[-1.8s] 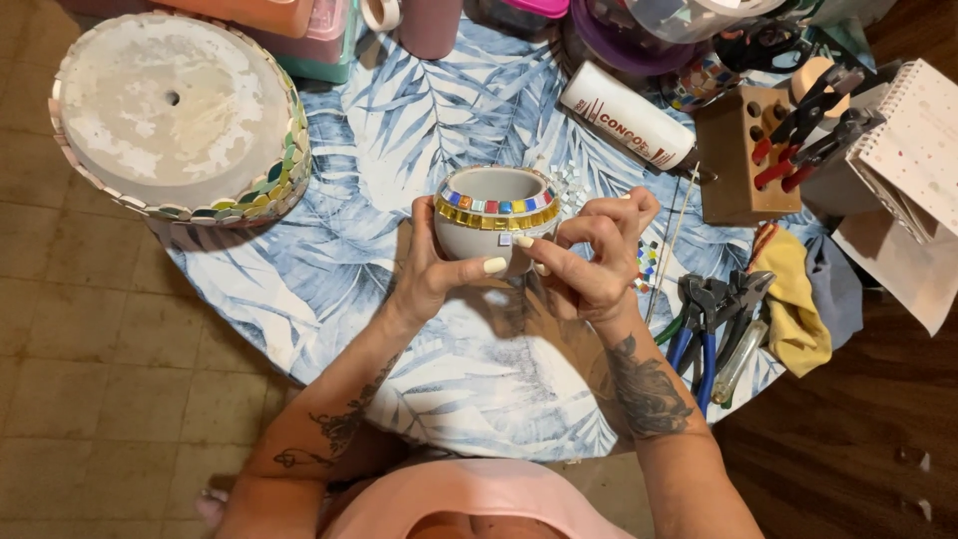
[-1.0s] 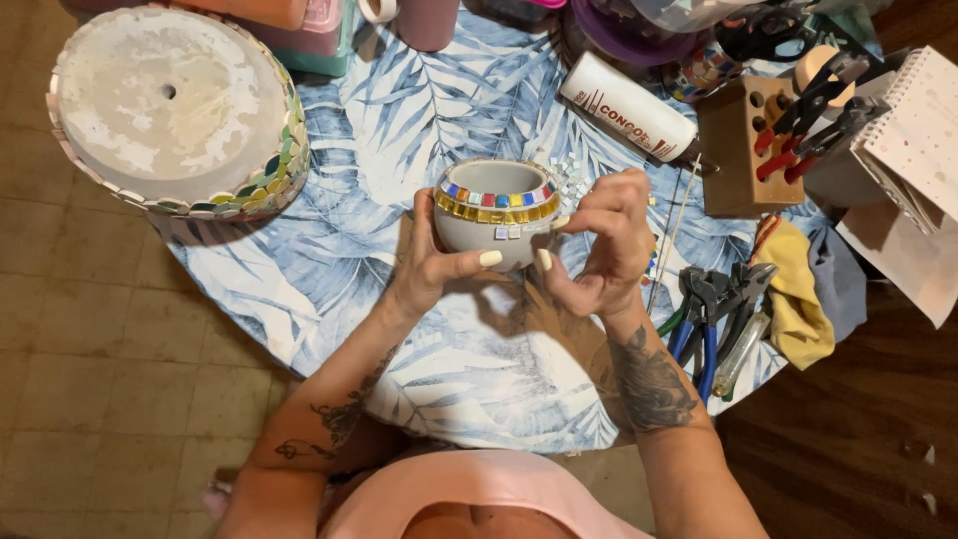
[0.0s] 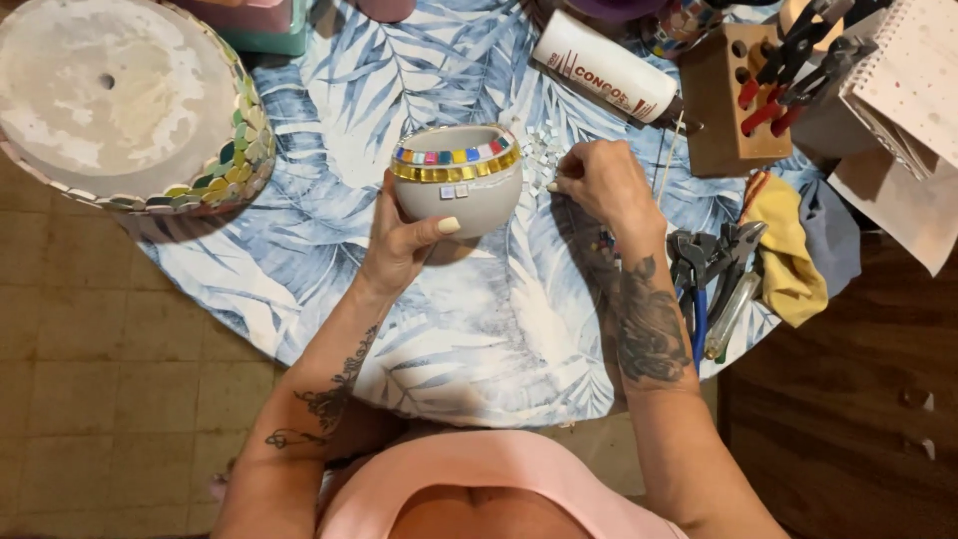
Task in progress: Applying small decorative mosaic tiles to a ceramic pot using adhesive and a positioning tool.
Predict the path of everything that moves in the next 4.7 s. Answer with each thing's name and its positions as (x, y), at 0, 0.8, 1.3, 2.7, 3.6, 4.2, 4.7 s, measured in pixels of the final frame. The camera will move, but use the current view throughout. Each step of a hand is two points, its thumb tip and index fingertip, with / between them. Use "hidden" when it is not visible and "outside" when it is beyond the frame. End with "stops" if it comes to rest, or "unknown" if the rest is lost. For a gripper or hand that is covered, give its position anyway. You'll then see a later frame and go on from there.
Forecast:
small square mirror tile: (463, 190) (466, 190) (469, 193) (474, 200) stops
small square mirror tile: (554, 181) (544, 169) (492, 201) (483, 198) stops
left hand: (462, 223)/(437, 152) (470, 219)/(438, 154) (477, 225)/(449, 166) (475, 231)/(443, 166) (468, 235)/(433, 172) stops
right hand: (564, 186)/(566, 175) (545, 176)/(560, 150) (492, 204)/(502, 194) (487, 205)/(499, 198) stops

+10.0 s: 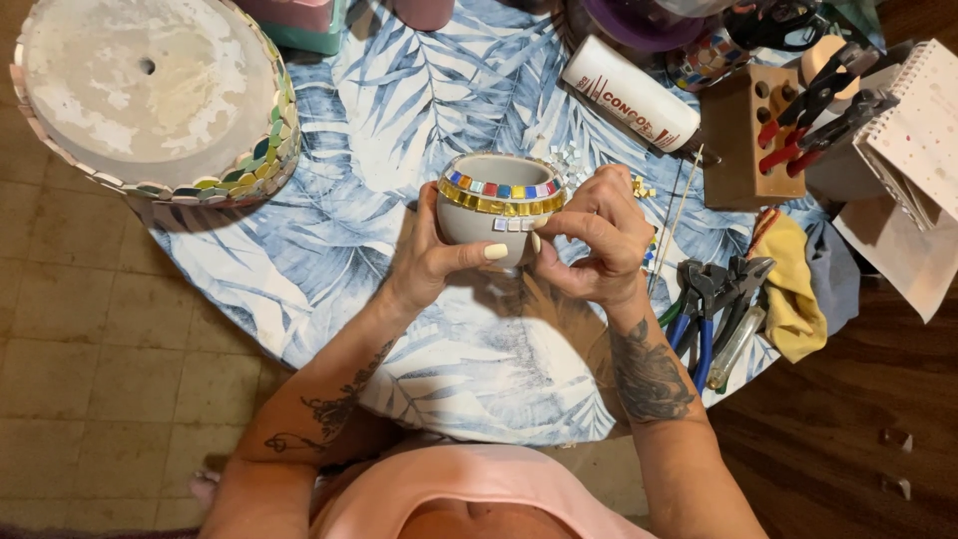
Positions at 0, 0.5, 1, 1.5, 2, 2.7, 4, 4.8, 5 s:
small gray ceramic pot with mosaic rim: (501, 208) (502, 208) (503, 207) (485, 193) (496, 203) (494, 201) (486, 189) (492, 196) (493, 195)
small square mirror tile: (515, 225) (515, 223) (515, 222) (483, 204) (489, 209) (490, 212) (484, 197) (492, 205) (493, 206)
small square mirror tile: (528, 223) (529, 223) (528, 222) (497, 204) (502, 209) (503, 214) (497, 198) (505, 205) (506, 206)
small square mirror tile: hidden hidden hidden hidden hidden (551, 209) (535, 203) (520, 202) (519, 201)
left hand: (494, 250)/(459, 178) (497, 248)/(459, 180) (501, 250)/(465, 181) (485, 230)/(466, 157) (500, 240)/(477, 173) (509, 239)/(480, 166) (497, 225)/(478, 161) (496, 231)/(473, 165) (494, 232)/(469, 166)
right hand: (534, 233)/(538, 225) (535, 237)/(541, 229) (565, 229)/(570, 203) (566, 226)/(570, 210) (560, 217)/(567, 203) (554, 215)/(564, 204) (533, 207)/(547, 195) (524, 207)/(538, 195) (523, 206)/(537, 197)

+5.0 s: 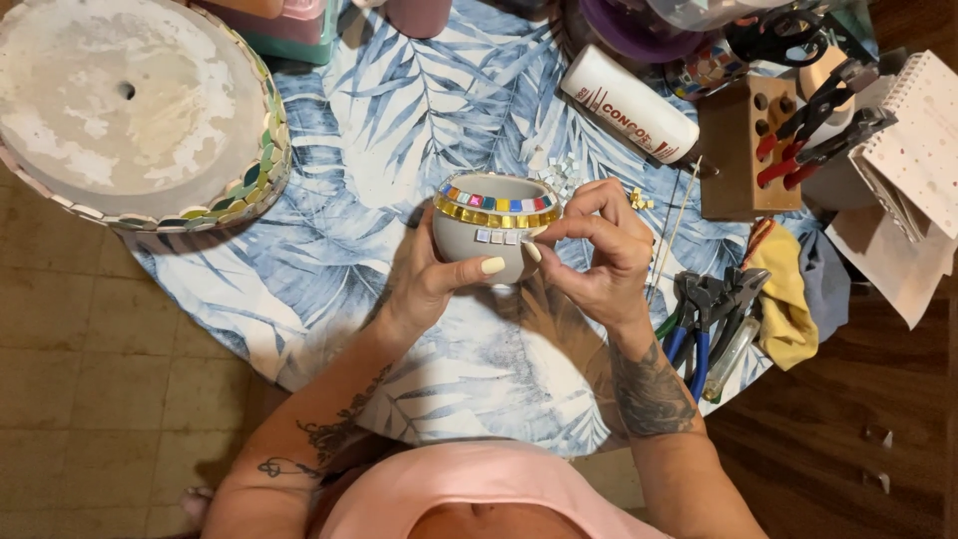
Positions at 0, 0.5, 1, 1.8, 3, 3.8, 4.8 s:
left hand: (500, 267)/(472, 194) (504, 268)/(475, 197) (505, 270)/(474, 197) (502, 271)/(471, 198) (504, 272)/(467, 197) (501, 272)/(467, 200) (520, 280)/(476, 184)
right hand: (529, 241)/(544, 232) (531, 246)/(545, 234) (528, 247)/(542, 235) (543, 255)/(545, 252) (541, 254)/(541, 251) (541, 257)/(541, 252) (546, 262)/(559, 243)

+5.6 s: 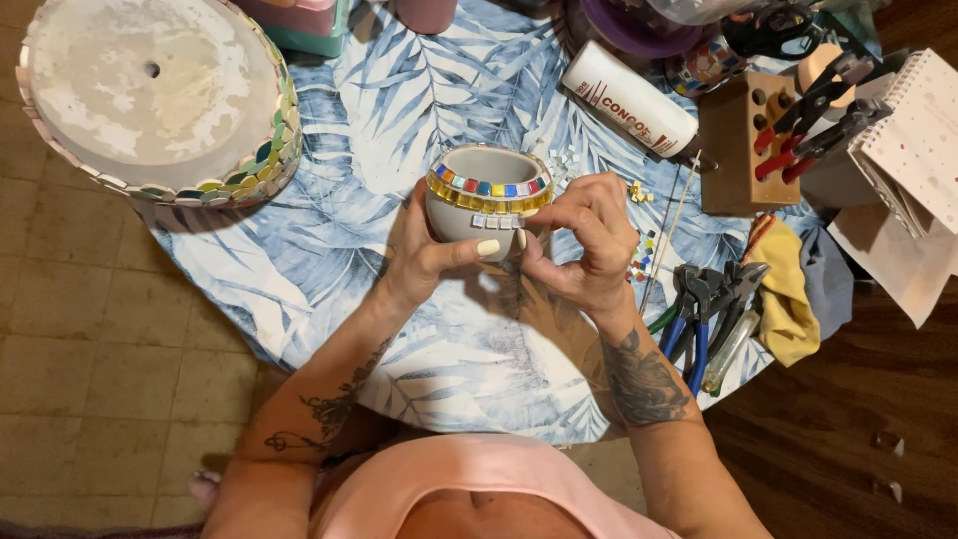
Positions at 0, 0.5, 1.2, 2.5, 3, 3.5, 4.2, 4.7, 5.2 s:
small gray ceramic pot with mosaic rim: (489, 202) (488, 204) (487, 201) (489, 205) (491, 206) (491, 206) (486, 201) (470, 194) (479, 205)
left hand: (499, 247)/(467, 164) (503, 248)/(468, 163) (502, 248)/(469, 164) (509, 251)/(472, 164) (504, 256)/(469, 170) (502, 254)/(470, 169) (503, 248)/(465, 165) (493, 240)/(438, 164) (495, 237)/(460, 172)
right hand: (518, 228)/(532, 217) (527, 235)/(536, 227) (530, 236)/(533, 235) (520, 231)/(532, 223) (521, 230)/(532, 222) (528, 242)/(536, 239) (546, 233)/(547, 224) (594, 175)/(584, 177) (514, 228)/(532, 216)

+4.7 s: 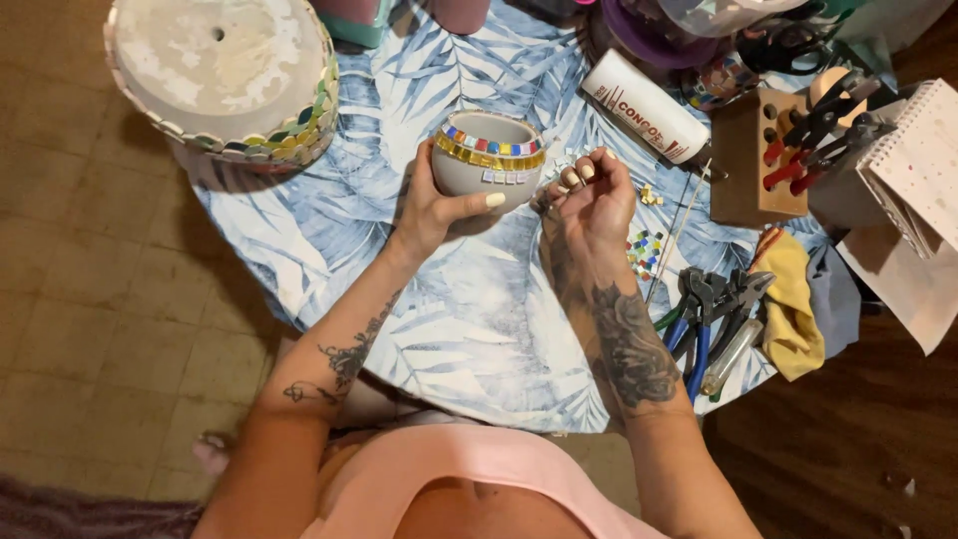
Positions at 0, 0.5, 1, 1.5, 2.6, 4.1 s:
small gray ceramic pot with mosaic rim: (486, 162) (494, 169) (496, 168) (498, 169) (496, 168) (517, 182)
left hand: (505, 204)/(460, 134) (507, 196)/(480, 140) (506, 198)/(480, 143) (506, 198)/(479, 141) (505, 200)/(475, 141) (514, 212)/(508, 155)
right hand: (604, 156)/(595, 158) (525, 195)/(543, 184) (526, 189)/(540, 184) (534, 188)/(544, 181) (539, 195)/(535, 189) (594, 192)/(608, 182)

